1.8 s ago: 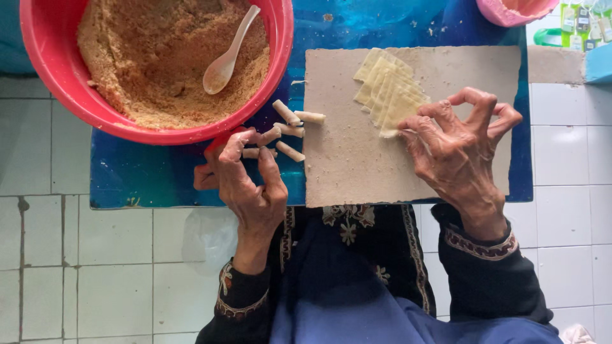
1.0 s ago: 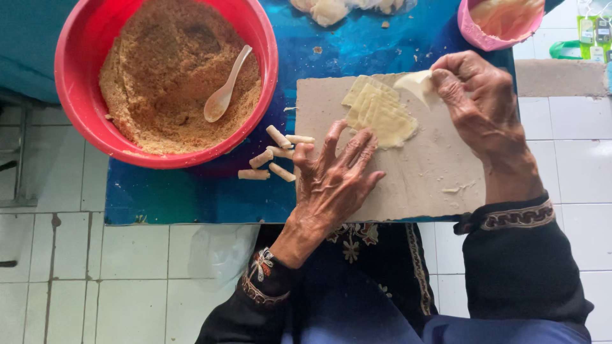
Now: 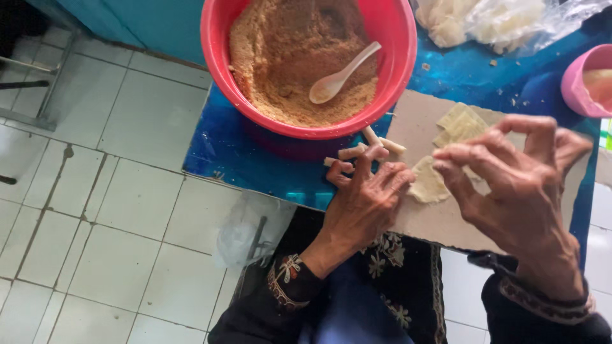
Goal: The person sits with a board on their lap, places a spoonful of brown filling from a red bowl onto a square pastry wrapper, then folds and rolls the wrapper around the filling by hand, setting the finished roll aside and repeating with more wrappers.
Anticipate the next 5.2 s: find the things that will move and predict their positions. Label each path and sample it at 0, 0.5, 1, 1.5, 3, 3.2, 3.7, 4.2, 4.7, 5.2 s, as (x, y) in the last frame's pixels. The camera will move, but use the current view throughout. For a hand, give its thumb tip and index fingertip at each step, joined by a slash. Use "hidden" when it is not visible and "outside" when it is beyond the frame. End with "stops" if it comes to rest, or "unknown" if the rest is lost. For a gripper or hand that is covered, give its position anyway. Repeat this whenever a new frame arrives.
white plastic spoon: (342, 75) (346, 86) (300, 66) (335, 74) (439, 191) (443, 188) (462, 123) (355, 109) stops
pale yellow pastry wrapper: (428, 182) (421, 189) (419, 190) (418, 190) (422, 185) (423, 185) (422, 184) stops
left hand: (401, 192)/(408, 173) (398, 198)/(409, 172) (401, 205)/(406, 173) (398, 201)/(405, 172) (399, 203)/(398, 177) (399, 201)/(400, 175) (397, 200)/(393, 182) (393, 199)/(390, 183) (390, 195)/(391, 189) (399, 193)/(400, 185)
right hand: (438, 167)/(445, 160) (359, 79)/(364, 71) (311, 53)/(309, 55) (365, 62)/(353, 58) (460, 204)/(452, 193) (464, 203)/(460, 192) (485, 146)/(479, 136) (460, 180)/(465, 173) (433, 203)/(440, 196) (427, 199)/(440, 197)

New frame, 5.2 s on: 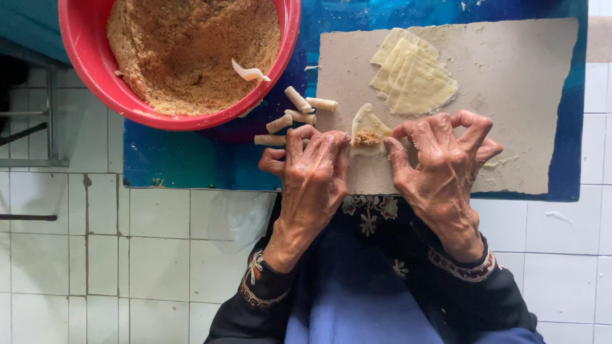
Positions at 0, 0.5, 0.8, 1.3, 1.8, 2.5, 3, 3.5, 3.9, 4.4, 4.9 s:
pale yellow pastry wrapper: (368, 132) (365, 131) (365, 131) (363, 128) (362, 125) (364, 123) (364, 120) (366, 117) (365, 116) (366, 115) (370, 107)
left hand: (348, 148)/(345, 139) (352, 138)/(349, 125) (357, 146)/(355, 133) (350, 151)/(357, 144) (358, 151)/(354, 139) (355, 138)/(359, 129) (358, 138)/(360, 124) (357, 132)/(357, 116) (344, 134)/(357, 113) (344, 133)/(356, 114) (352, 130)/(357, 99)
right hand: (387, 145)/(400, 139) (382, 148)/(381, 138) (378, 147)/(380, 134) (377, 154)/(367, 140) (370, 151)/(364, 135) (374, 135)/(373, 128) (370, 132)/(370, 116) (371, 127)/(370, 118) (369, 128)/(369, 115) (374, 125)/(373, 118) (378, 116)/(377, 110)

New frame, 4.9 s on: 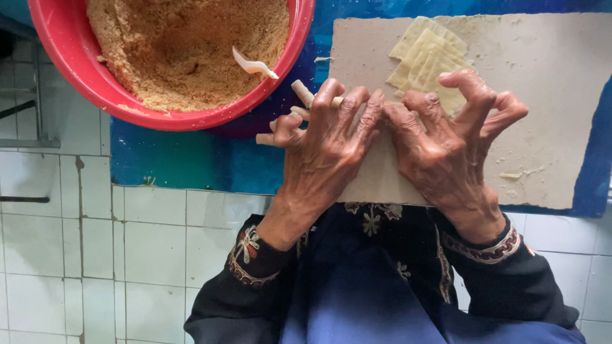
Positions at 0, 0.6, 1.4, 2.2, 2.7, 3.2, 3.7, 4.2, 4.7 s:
white plastic spoon: (253, 65) (253, 65) (253, 65) (253, 65) (253, 65) (253, 65) (246, 54) (218, 3) (207, 8)
pale yellow pastry wrapper: (384, 107) (393, 95) (304, 108) (296, 100) stops
pale yellow pastry wrapper: (440, 74) (440, 74) (440, 74) (469, 66) (524, 1) (370, 135) (349, 134) (338, 132) hidden
left hand: (363, 130)/(370, 97) (385, 125)/(379, 81) (292, 129)/(306, 97) (385, 110)/(424, 76) (395, 123)/(414, 73) (351, 153)/(353, 144) (370, 153)/(364, 130) (376, 160)/(363, 131) (370, 153)/(363, 125)
right hand: (393, 116)/(392, 110) (457, 132)/(450, 89) (463, 109)/(468, 96) (478, 49)/(479, 49) outside (379, 170)/(377, 160) (266, 49)/(276, 20) (236, 5)/outside outside

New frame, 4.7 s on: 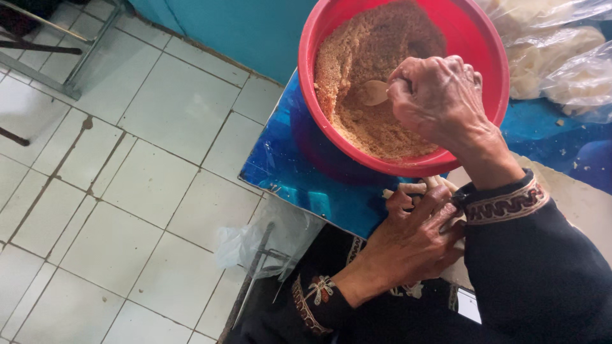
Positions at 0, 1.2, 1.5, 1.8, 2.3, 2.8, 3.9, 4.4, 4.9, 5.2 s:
white plastic spoon: (384, 91) (508, 240) (497, 239) (509, 238) (495, 228) (485, 238) (391, 134) stops
left hand: (462, 246)/(461, 222) (443, 250)/(444, 216) (442, 249)/(445, 215) (440, 247)/(446, 221) (441, 251)/(443, 219) (443, 248)/(443, 219) (439, 237)/(441, 225) (437, 231)/(435, 227) (437, 236)/(437, 228) (438, 231)/(443, 220)
right hand: (402, 81)/(393, 84) (528, 248)/(520, 235) (511, 250)/(510, 242) (525, 247)/(523, 235) (515, 246)/(511, 231) (513, 264)/(506, 243) (490, 201)/(508, 171) (478, 247)/(492, 244) (476, 250)/(488, 249) (473, 247)/(482, 248)

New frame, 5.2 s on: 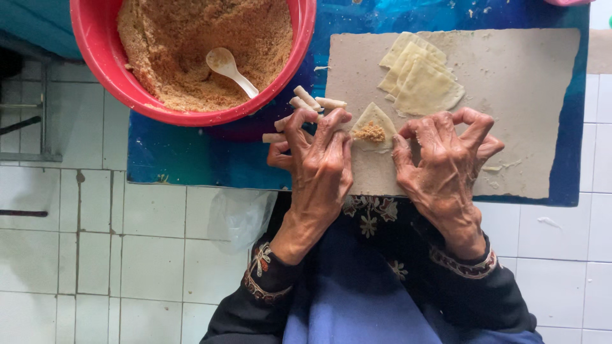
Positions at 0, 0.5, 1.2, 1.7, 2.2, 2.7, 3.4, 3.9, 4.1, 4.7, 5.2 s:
pale yellow pastry wrapper: (372, 130) (369, 128) (371, 127) (372, 126) (372, 124) (374, 124) (375, 121) (373, 117) (371, 116) (372, 115) (372, 122)
left hand: (346, 144)/(346, 131) (340, 154)/(352, 131) (360, 138)/(360, 124) (356, 139)/(361, 117) (361, 151)/(365, 129) (359, 149)/(366, 137) (365, 140)/(370, 127) (362, 134)/(365, 124) (363, 130)/(363, 123) (370, 132)/(367, 121) (367, 137)/(369, 124)
right hand: (398, 144)/(405, 141) (383, 142)/(384, 133) (383, 137)/(385, 126) (385, 139)/(380, 132) (387, 141)/(378, 132) (387, 142)/(382, 128) (377, 127)/(378, 116) (378, 133)/(375, 123) (379, 134)/(381, 123) (376, 132)/(378, 119) (384, 135)/(381, 127)

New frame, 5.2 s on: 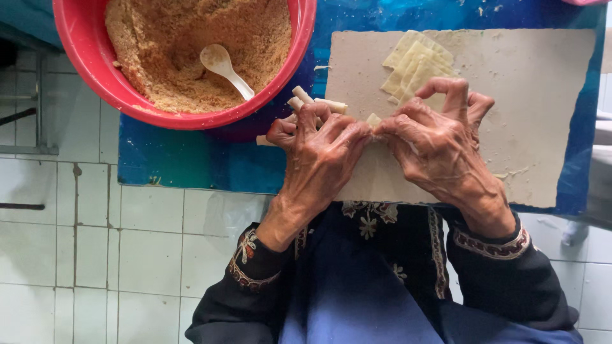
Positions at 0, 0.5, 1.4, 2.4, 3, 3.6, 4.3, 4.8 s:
pale yellow pastry wrapper: (373, 125) (373, 124) (379, 121) (347, 88) (293, 83) stops
pale yellow pastry wrapper: (430, 73) (430, 73) (430, 73) (430, 73) (430, 73) (443, 78) (457, 65) (504, 20)
left hand: (367, 140)/(370, 126) (365, 140)/(363, 126) (358, 134)/(367, 118) (294, 142)/(257, 115) (305, 152)/(264, 120) (391, 126)/(417, 78) (395, 127)/(401, 100) (404, 126)/(407, 98)
right hand: (385, 138)/(382, 129) (383, 139)/(378, 130) (392, 127)/(388, 116) (364, 98)/(362, 78) (425, 126)/(432, 113) (415, 115)/(422, 105) (470, 55)/(475, 60) (525, 4)/(522, 8)

